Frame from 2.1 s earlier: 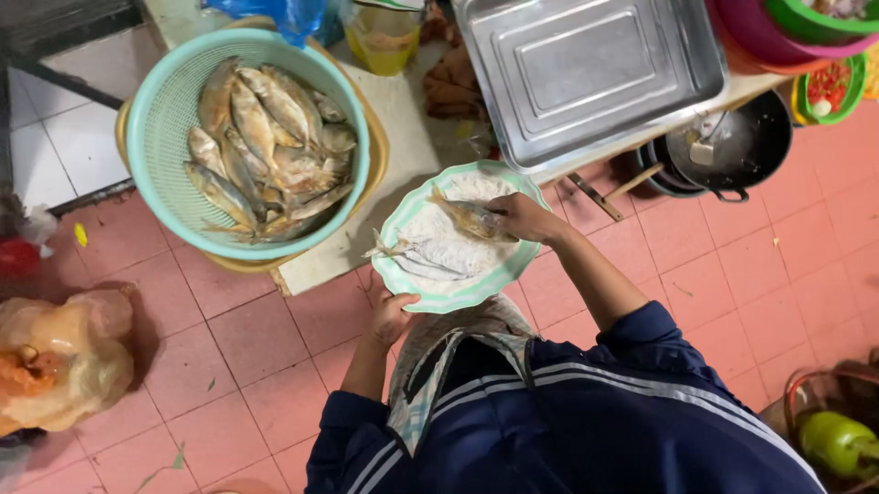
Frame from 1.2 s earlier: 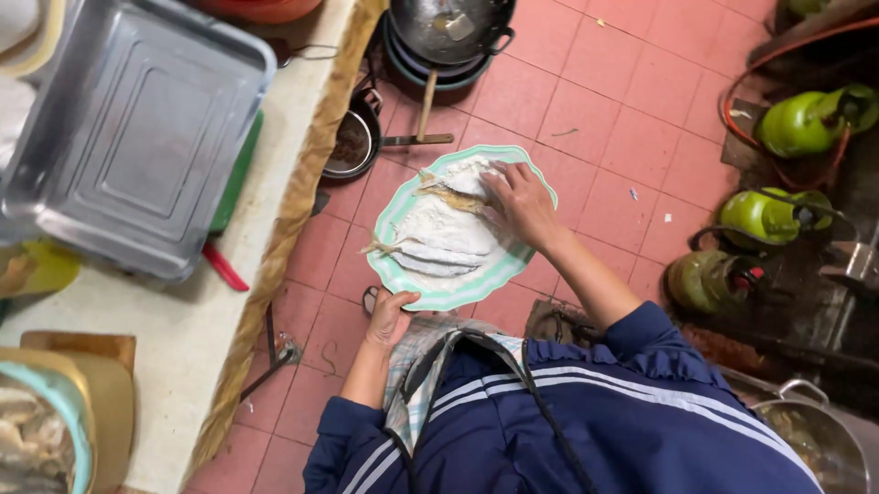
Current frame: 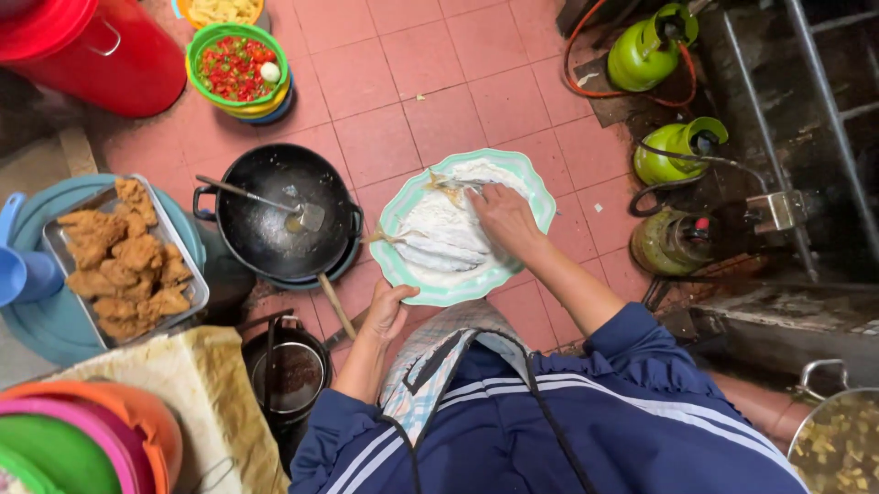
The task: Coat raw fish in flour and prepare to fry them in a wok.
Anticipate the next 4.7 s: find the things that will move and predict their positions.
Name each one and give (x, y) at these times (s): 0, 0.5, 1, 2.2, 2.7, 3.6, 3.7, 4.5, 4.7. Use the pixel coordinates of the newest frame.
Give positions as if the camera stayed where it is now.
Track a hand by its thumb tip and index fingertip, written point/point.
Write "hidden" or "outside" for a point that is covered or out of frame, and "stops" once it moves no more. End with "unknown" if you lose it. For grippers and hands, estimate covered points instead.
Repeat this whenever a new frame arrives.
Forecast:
mint green scalloped plate of flour: (463, 226) (500, 90) outside outside outside outside outside outside outside
small floured fish: (464, 192) (516, 34) outside outside outside outside outside outside outside
small floured fish: hidden (493, 78) outside outside outside outside outside outside outside
small floured fish: (439, 246) (478, 108) outside outside outside outside outside outside outside
small floured fish: (431, 259) (469, 121) outside outside outside outside outside outside outside
left hand: (419, 293)/(411, 260) (456, 149)/(448, 125) (445, 5)/outside outside outside outside outside outside outside
right hand: (482, 210)/(469, 188) (536, 56)/(526, 44) outside outside outside outside outside outside outside

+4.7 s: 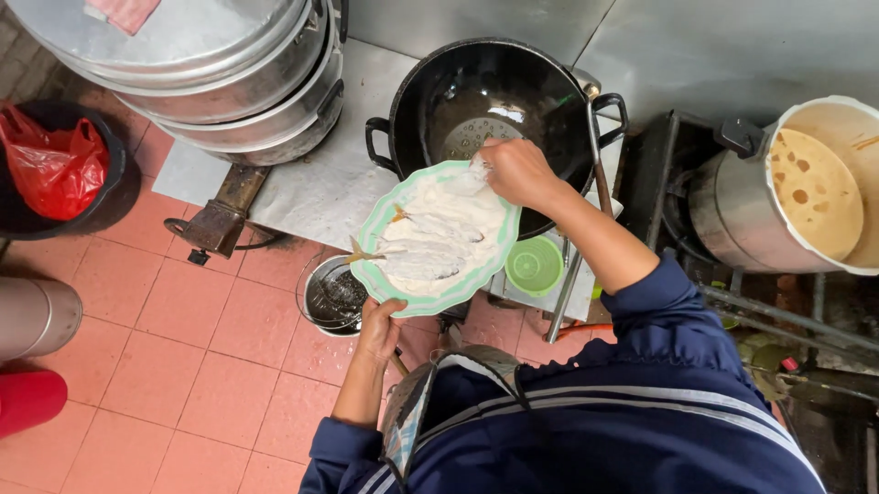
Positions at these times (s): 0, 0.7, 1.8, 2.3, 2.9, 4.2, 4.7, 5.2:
mint green scalloped plate of flour: (435, 239) (401, 242) (386, 257) (395, 282) (390, 293) (406, 267) (424, 251) (412, 249)
small floured fish: (475, 173) (498, 115) (482, 159) stops
small floured fish: (441, 226) (405, 228) (390, 245) (392, 265) (388, 268) (420, 244) (446, 215) (500, 138)
small floured fish: (422, 248) (391, 253) (375, 271) (382, 291) (375, 300) (392, 274) (417, 258) (405, 261)
small floured fish: (418, 259) (387, 266) (370, 282) (375, 302) (370, 311) (388, 286) (409, 270) (398, 271)
small floured fish: (415, 270) (387, 277) (369, 295) (371, 315) (365, 323) (384, 297) (405, 280) (398, 282)
left hand: (402, 305)/(396, 284) (385, 303)/(379, 283) (358, 330)/(350, 307) (353, 349)/(351, 324) (347, 359)/(345, 334) (369, 330)/(366, 312) (389, 314)/(384, 296) (382, 318)/(381, 301)
right hand: (489, 178)/(489, 171) (520, 111)/(508, 106) (486, 170)/(485, 168) (401, 268)/(398, 250) (400, 282)/(392, 257) (430, 259)/(422, 229) (461, 228)/(461, 216) (512, 150)/(518, 146)

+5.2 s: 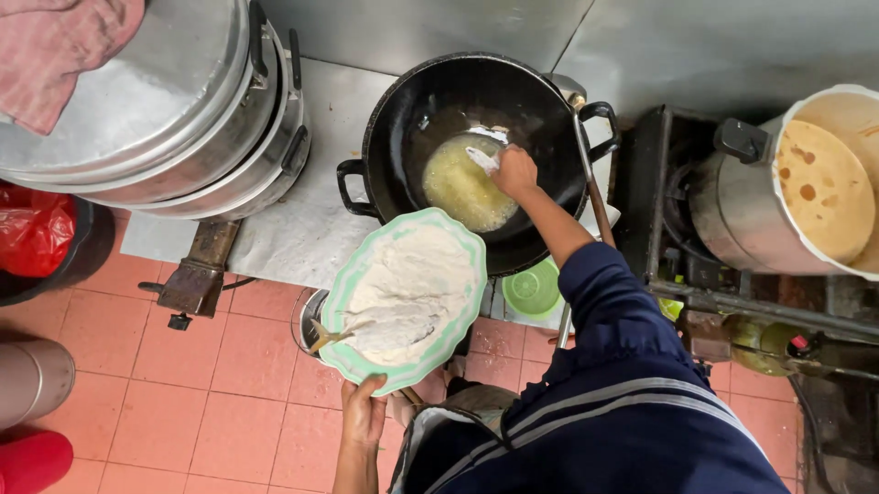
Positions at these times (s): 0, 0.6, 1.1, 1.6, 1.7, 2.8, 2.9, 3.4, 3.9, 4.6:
mint green scalloped plate of flour: (402, 299) (400, 298) (402, 303) (392, 341) (390, 346) (398, 341) (400, 340) (386, 334) (398, 326) (406, 330)
small floured fish: (397, 313) (391, 310) (387, 315) (382, 315) (378, 331) (395, 323) (396, 325) (407, 319) (404, 317) (417, 294)
small floured fish: (390, 325) (387, 325) (386, 331) (375, 367) (374, 372) (380, 367) (384, 365) (372, 360) (382, 355) (388, 356)
small floured fish: (391, 338) (390, 339) (388, 343) (375, 378) (374, 383) (381, 377) (385, 376) (374, 370) (384, 365) (389, 367)
left hand: (379, 381)/(376, 360) (379, 379)/(373, 356) (378, 382)/(368, 358) (359, 415)/(353, 389) (357, 421)/(351, 393) (366, 415)/(360, 389) (369, 413)/(363, 387) (364, 408)/(357, 383) (371, 404)/(364, 380) (379, 404)/(371, 378)
right hand: (498, 172)/(504, 166) (501, 147)/(500, 139) (410, 307)/(399, 296) (401, 328)/(388, 315) (400, 343)/(386, 323) (421, 325)/(396, 299) (423, 324)/(405, 312) (428, 326)/(411, 324) (438, 318)/(418, 323) (425, 308)/(419, 285)

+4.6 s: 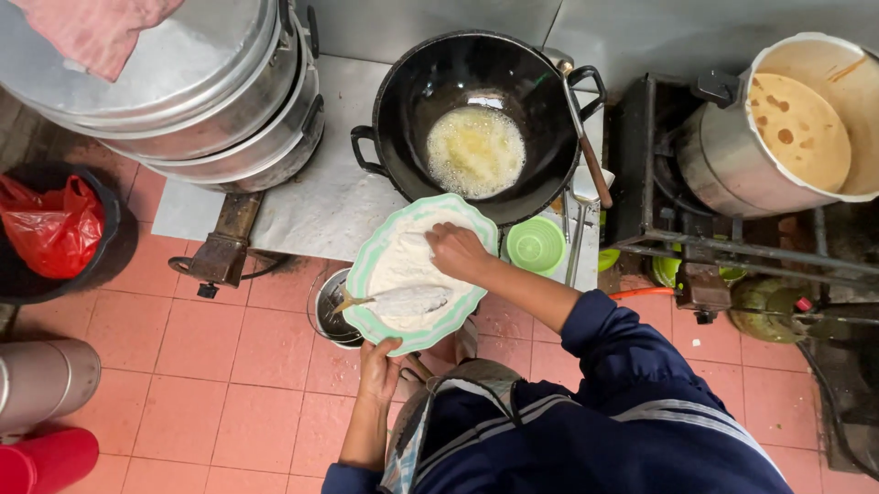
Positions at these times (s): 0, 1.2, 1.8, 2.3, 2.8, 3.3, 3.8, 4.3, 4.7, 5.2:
mint green scalloped plate of flour: (420, 273) (390, 280) (396, 267) (397, 278) (420, 283) (414, 277) (398, 268) (401, 290) (403, 296) (421, 253)
small floured fish: (429, 244) (440, 163) stops
small floured fish: (405, 298) (380, 308) (372, 294) (401, 261) (413, 259) (408, 254) (402, 255) (400, 262) (412, 260) (425, 222)
small floured fish: (407, 307) (383, 316) (381, 309) (379, 309) (396, 313) (392, 306) (378, 298) (377, 321) (379, 326) (400, 282)
left hand: (399, 339)/(389, 320) (379, 355)/(369, 333) (376, 339)/(367, 321) (372, 350)/(366, 329) (390, 351)/(385, 328) (384, 347)/(379, 325) (375, 337)/(367, 316) (374, 361)/(367, 338) (373, 364)/(368, 340) (395, 319)/(388, 298)
right hand: (436, 258)/(430, 237) (459, 163)/(459, 163) (400, 294)/(388, 280) (435, 302)/(422, 287) (417, 272)/(408, 246) (418, 260)/(402, 249) (427, 257)/(417, 244) (425, 268)/(416, 252) (419, 282)/(411, 258) (440, 231)/(443, 221)

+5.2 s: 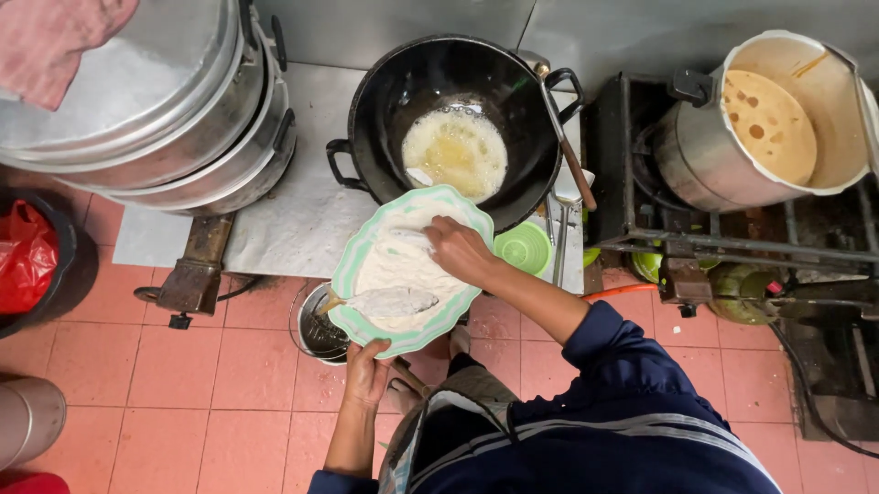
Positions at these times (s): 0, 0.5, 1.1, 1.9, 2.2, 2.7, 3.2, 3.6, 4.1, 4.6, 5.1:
mint green scalloped plate of flour: (411, 270) (402, 247) (394, 254) (484, 299) (479, 297) (775, 471) outside outside outside outside outside
small floured fish: (413, 239) (472, 103) (465, 114) hidden hidden hidden hidden hidden hidden hidden hidden
small floured fish: (390, 302) (386, 278) (383, 285) (451, 322) (448, 319) (724, 437) outside outside outside outside outside
left hand: (388, 342)/(378, 320) (387, 318)/(380, 299) (389, 323)/(374, 303) (437, 359)/(431, 332) (435, 355)/(428, 326) (695, 436)/(707, 423) outside outside outside outside outside
right hand: (429, 247)/(431, 237) (482, 114)/(480, 101) (481, 116)/(477, 115) (520, 300)/(517, 300) (511, 297)/(507, 295) outside outside outside outside outside outside

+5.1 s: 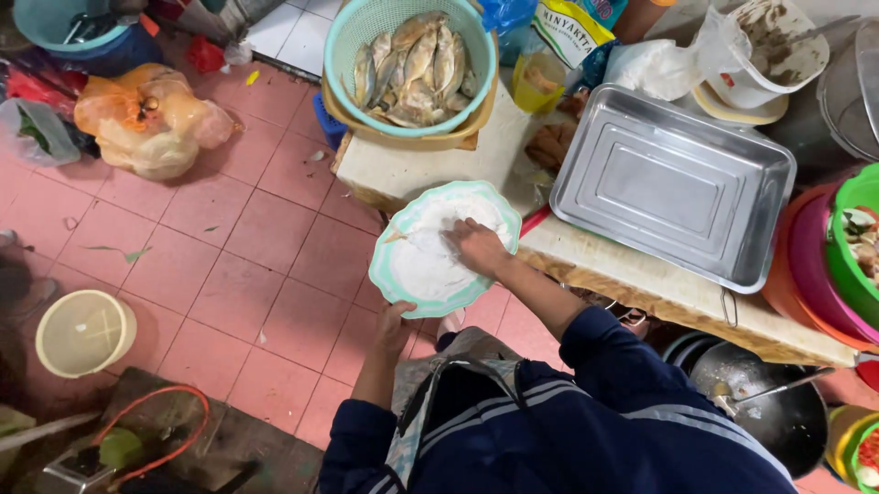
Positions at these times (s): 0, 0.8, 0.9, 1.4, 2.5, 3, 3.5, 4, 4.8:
mint green scalloped plate of flour: (444, 248) (467, 205) stops
small floured fish: (433, 239) (472, 188) (472, 187) (469, 190) (485, 173) (485, 173) hidden hidden hidden
small raw fish: hidden hidden hidden hidden hidden hidden (419, 101) (421, 104) (461, 184)
left hand: (417, 307)/(407, 283) (427, 239)/(416, 233) (422, 239)/(413, 235) (415, 237)/(414, 231) (401, 220)/(398, 211) (362, 209)/(351, 198) (368, 208)/(365, 172) (366, 203)/(366, 174) (382, 217)/(369, 183)
right hand: (461, 255)/(448, 233) (487, 202)/(491, 190) (487, 188)/(493, 177) (486, 206)/(483, 189) (491, 191)/(483, 191) (482, 201)/(493, 193) (415, 133)/(423, 124) (424, 123)/(430, 119) (474, 195)/(479, 188)

